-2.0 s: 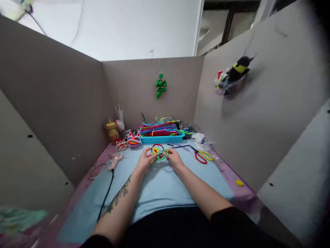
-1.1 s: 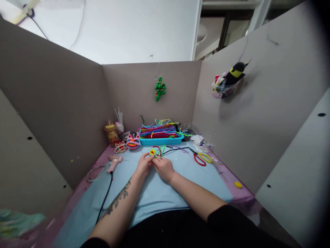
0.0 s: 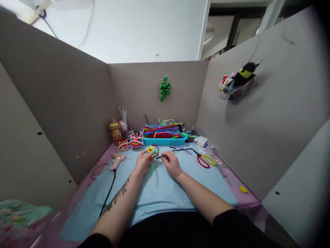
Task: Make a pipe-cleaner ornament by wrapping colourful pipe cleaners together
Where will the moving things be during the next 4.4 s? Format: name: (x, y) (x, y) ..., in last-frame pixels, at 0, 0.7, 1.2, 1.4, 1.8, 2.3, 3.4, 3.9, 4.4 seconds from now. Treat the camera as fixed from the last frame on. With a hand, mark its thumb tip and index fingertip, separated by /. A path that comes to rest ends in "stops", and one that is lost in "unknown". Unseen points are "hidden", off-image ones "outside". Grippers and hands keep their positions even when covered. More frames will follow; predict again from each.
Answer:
colourful pipe-cleaner ornament: (152, 151) (158, 154) (158, 153) (157, 154) (157, 155) (157, 155) (151, 152) (154, 152) (157, 154)
left hand: (153, 152)/(148, 151) (158, 155)/(155, 152) (159, 156)/(157, 156) (159, 156)/(157, 156) (159, 156)/(157, 157) (161, 159)/(159, 159) (155, 153)/(151, 156) (157, 154)/(154, 156) (160, 157)/(158, 158)
right hand: (162, 158)/(160, 156) (163, 156)/(161, 157) (162, 156)/(162, 156) (162, 157)/(161, 157) (162, 157)/(161, 158) (162, 157)/(162, 157) (153, 173)/(153, 172) (162, 156)/(160, 155) (162, 156)/(162, 157)

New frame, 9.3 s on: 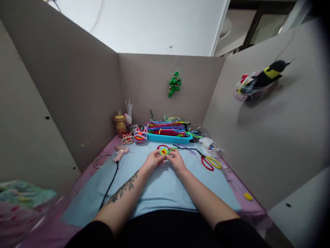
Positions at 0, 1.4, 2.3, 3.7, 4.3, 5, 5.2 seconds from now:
left hand: (168, 155)/(164, 155) (167, 156)/(161, 150) (167, 155)/(162, 148) (168, 156)/(164, 149) (167, 155)/(162, 150) (159, 150)/(159, 148) (161, 150)/(158, 148)

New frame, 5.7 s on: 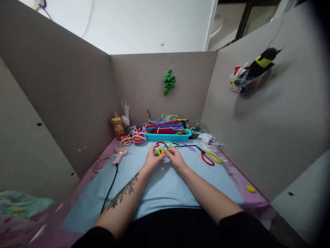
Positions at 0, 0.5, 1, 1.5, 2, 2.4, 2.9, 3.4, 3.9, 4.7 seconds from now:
right hand: (166, 151)/(168, 154) (171, 149)/(173, 144) (169, 148)/(171, 148) (171, 147)/(173, 147) (171, 148)/(172, 148) (170, 149)/(171, 149) (170, 148)/(171, 149) (171, 148)/(172, 147) (170, 148)/(174, 149) (175, 146)/(175, 146)

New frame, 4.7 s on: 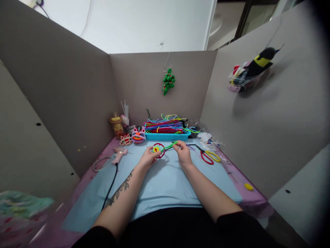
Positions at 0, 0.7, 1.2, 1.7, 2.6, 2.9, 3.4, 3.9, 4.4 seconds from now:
colourful pipe-cleaner ornament: (157, 149) (161, 151) (160, 150) (160, 150) (158, 148) (157, 148) (157, 148) (150, 144) (155, 147)
left hand: (163, 151)/(158, 148) (166, 155)/(160, 148) (166, 156)/(160, 147) (166, 154)/(159, 147) (163, 151)/(159, 146) (163, 151)/(158, 147) (163, 151)/(157, 147) (155, 145)/(152, 145) (159, 149)/(157, 147)
right hand: (174, 145)/(175, 146) (165, 153)/(167, 153) (165, 154)/(166, 155) (164, 154)/(165, 153) (163, 154)/(162, 148) (163, 154)/(161, 150) (166, 153)/(163, 149) (168, 156)/(160, 155) (169, 150)/(166, 145)

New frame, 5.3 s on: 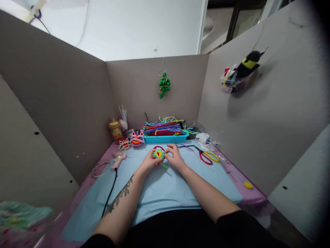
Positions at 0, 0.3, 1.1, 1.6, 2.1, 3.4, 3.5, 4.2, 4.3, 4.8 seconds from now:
colourful pipe-cleaner ornament: (158, 154) (158, 154) (164, 148) (160, 149) (159, 150) (157, 149) (156, 148) (155, 149) (154, 149) (159, 151)
left hand: (164, 158)/(159, 151) (164, 158)/(158, 150) (160, 154)/(157, 151) (163, 154)/(156, 147) (162, 154)/(156, 148) (159, 151)/(153, 147) (158, 151)/(152, 147) (158, 151)/(151, 148) (158, 151)/(151, 147) (162, 154)/(156, 148)
right hand: (166, 155)/(164, 154) (164, 156)/(163, 155) (170, 150)/(168, 151) (165, 153)/(165, 154) (164, 154)/(163, 154) (165, 154)/(165, 149) (165, 157)/(163, 151) (172, 146)/(172, 146) (167, 151)/(166, 149) (166, 153)/(165, 155)

